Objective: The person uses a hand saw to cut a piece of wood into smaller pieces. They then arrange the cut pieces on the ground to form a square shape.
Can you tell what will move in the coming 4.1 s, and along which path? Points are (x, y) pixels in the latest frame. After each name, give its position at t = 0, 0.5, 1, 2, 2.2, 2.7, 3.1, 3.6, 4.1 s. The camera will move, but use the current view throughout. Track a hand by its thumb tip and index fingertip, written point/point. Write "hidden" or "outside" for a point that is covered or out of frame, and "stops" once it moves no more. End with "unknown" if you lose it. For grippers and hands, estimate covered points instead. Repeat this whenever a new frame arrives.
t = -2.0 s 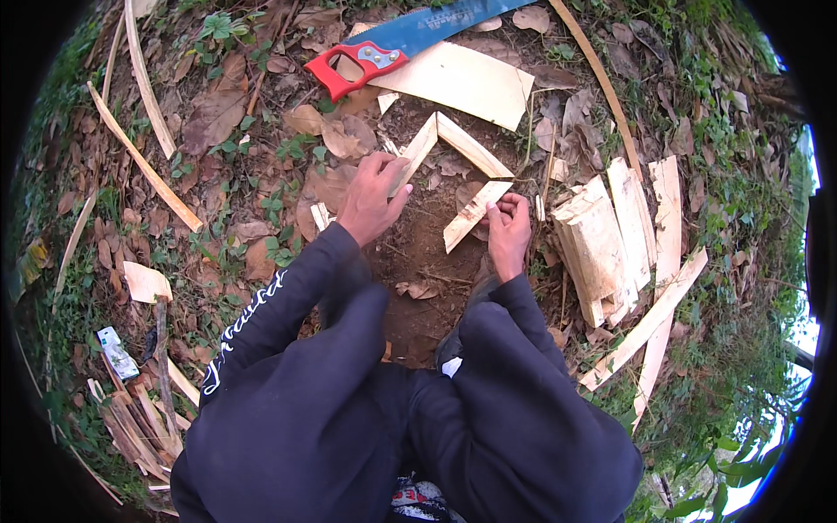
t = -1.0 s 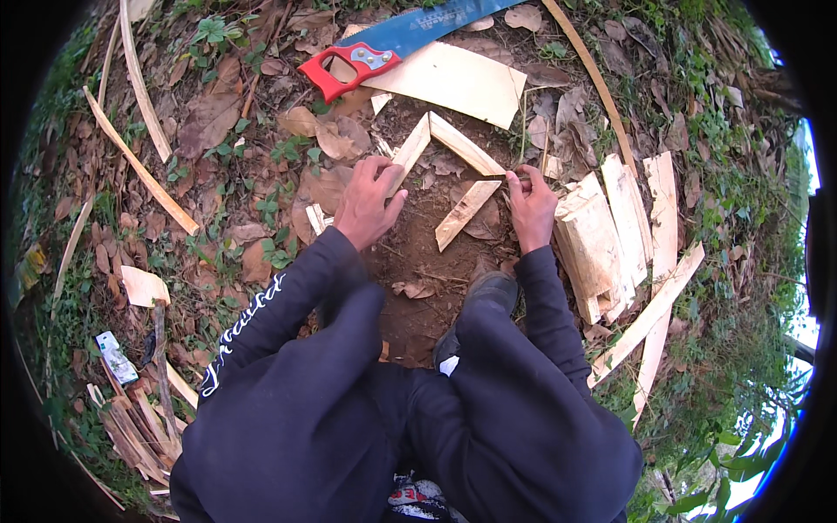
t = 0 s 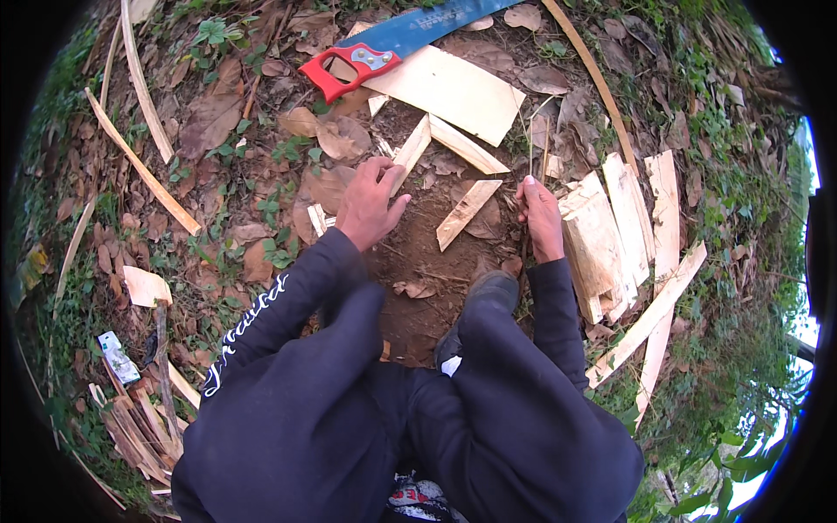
mitered wood piece: (409, 153) (402, 152) (363, 149) (365, 161) (369, 168) (383, 173) stops
mitered wood piece: (467, 148) (458, 142) (450, 134) (445, 153) (439, 148) (466, 149) (433, 149) stops
left hand: (404, 196)/(401, 169) (395, 194)/(394, 170) (358, 192)/(352, 169) (363, 199)/(353, 167) (362, 198)/(351, 166) (375, 208)/(368, 175) (380, 206)/(370, 175) (382, 207)/(373, 176) (389, 182)/(374, 146)
right hand: (528, 178)/(516, 197) (464, 165)/(473, 141) (458, 150)/(466, 131) (459, 171)/(464, 153) (452, 164)/(455, 146) (472, 166)/(480, 150) (445, 164)/(449, 149) (441, 164)/(439, 145) (444, 164)/(436, 146)

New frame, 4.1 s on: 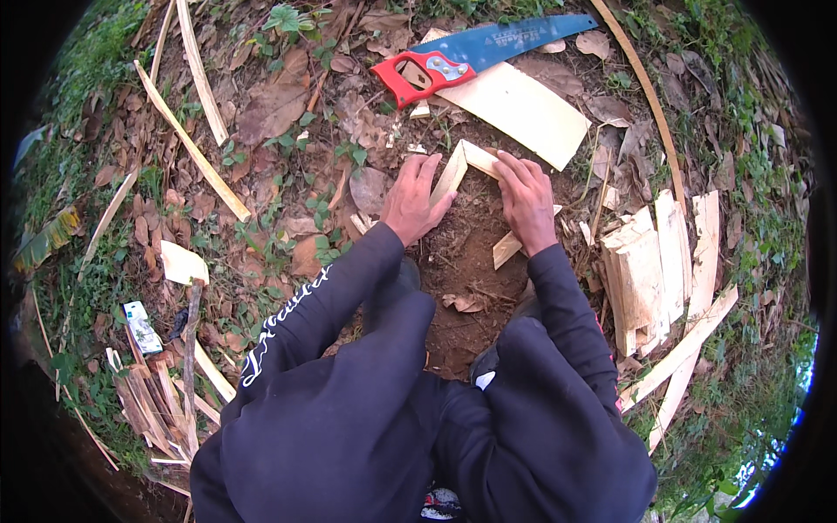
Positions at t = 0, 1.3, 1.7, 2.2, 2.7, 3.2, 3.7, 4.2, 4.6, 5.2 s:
mitered wood piece with dark marks: (510, 243) (510, 243) (510, 243) (510, 243) (518, 238) (455, 246) stops
left hand: (450, 195)/(439, 157) (463, 155)/(465, 147) (465, 152)/(465, 139) stops
right hand: (506, 183)/(500, 164) (503, 186)/(494, 163) (506, 185)/(500, 161) (540, 244)/(556, 222) (519, 254)/(516, 233) (456, 261)/(466, 243) (457, 256)/(466, 237) (456, 256)/(461, 234) (452, 261)/(458, 238) (457, 257)/(461, 233)

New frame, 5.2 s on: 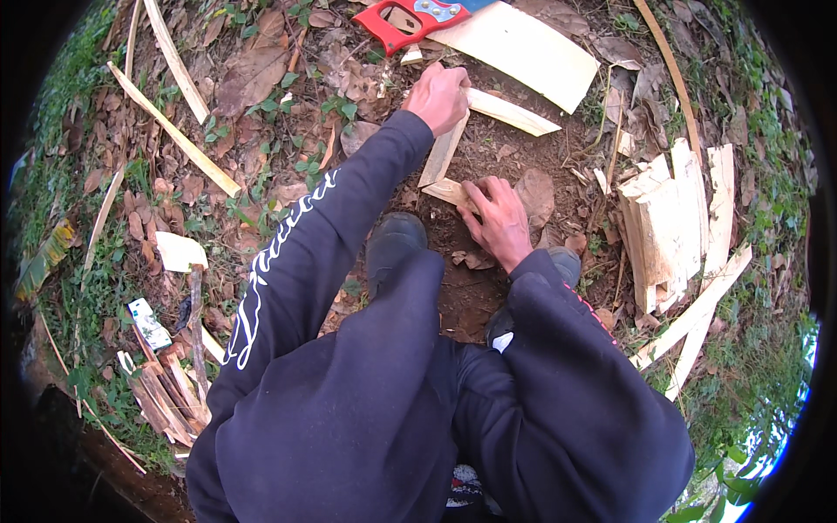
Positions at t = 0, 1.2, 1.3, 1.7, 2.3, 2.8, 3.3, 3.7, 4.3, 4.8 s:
mitered wood piece with dark marks: (460, 196) (490, 196) (492, 193) (480, 184) (485, 197) (472, 198) stops
right hand: (465, 210)/(467, 185) (523, 213)/(534, 193) (526, 218)/(535, 204) (514, 225)/(521, 216) (522, 218)/(533, 212) (505, 221)/(508, 196) (500, 218)/(505, 195) stops

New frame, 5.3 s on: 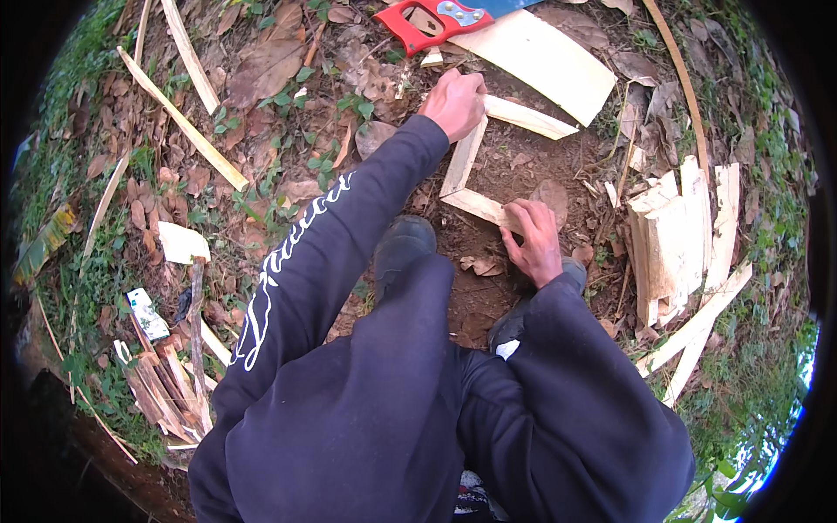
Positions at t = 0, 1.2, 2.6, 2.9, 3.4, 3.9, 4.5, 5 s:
right hand: (507, 230)/(511, 207) (522, 227)/(540, 205) stops

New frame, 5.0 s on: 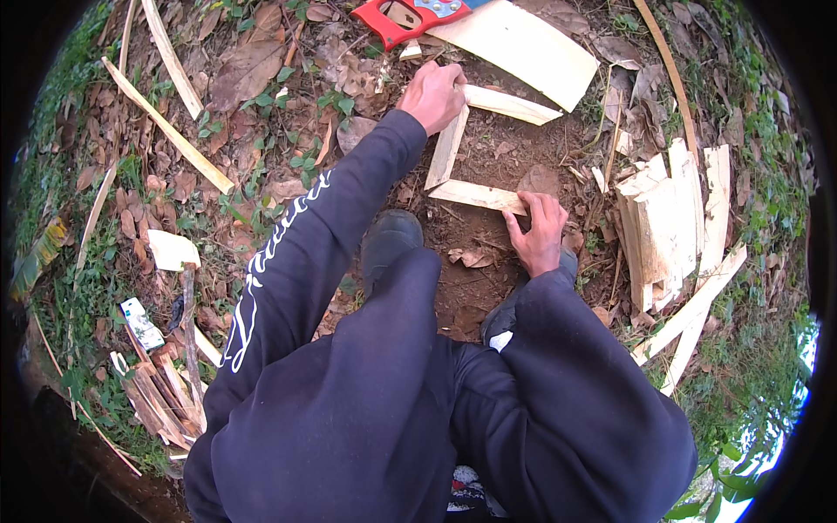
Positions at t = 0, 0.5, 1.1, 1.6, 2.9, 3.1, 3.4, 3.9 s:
mitered wood piece with dark marks: (480, 196) (482, 194) (554, 178) (558, 152) stops
right hand: (507, 215)/(521, 195) (513, 219)/(531, 201) (538, 187)/(550, 162) (541, 171)/(562, 139) (548, 157)/(560, 131) (548, 157)/(560, 131) (547, 156)/(560, 129) (546, 157)/(551, 119)

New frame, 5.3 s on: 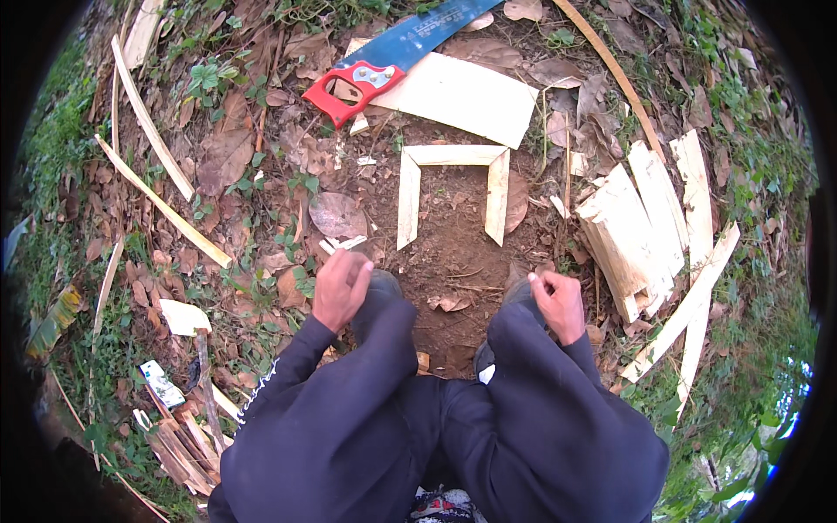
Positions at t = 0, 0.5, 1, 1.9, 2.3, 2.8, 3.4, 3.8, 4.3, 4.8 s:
left hand: (369, 265)/(364, 264) (384, 273)/(380, 269) (383, 271)/(379, 266) (384, 269)/(379, 266) (395, 222)/(393, 218) (383, 235)/(382, 232) (394, 249)/(391, 233) (399, 249)/(397, 237) (403, 246)/(402, 231) (407, 244)/(404, 217)
right hand: (534, 278)/(542, 290) (518, 250)/(524, 245) (516, 208)/(532, 179) (583, 239)/(589, 222) (503, 223)/(522, 190) (494, 219)/(510, 188) (525, 255)/(528, 238) (537, 287)/(547, 272) (529, 284)/(539, 266) (529, 283)/(538, 266)

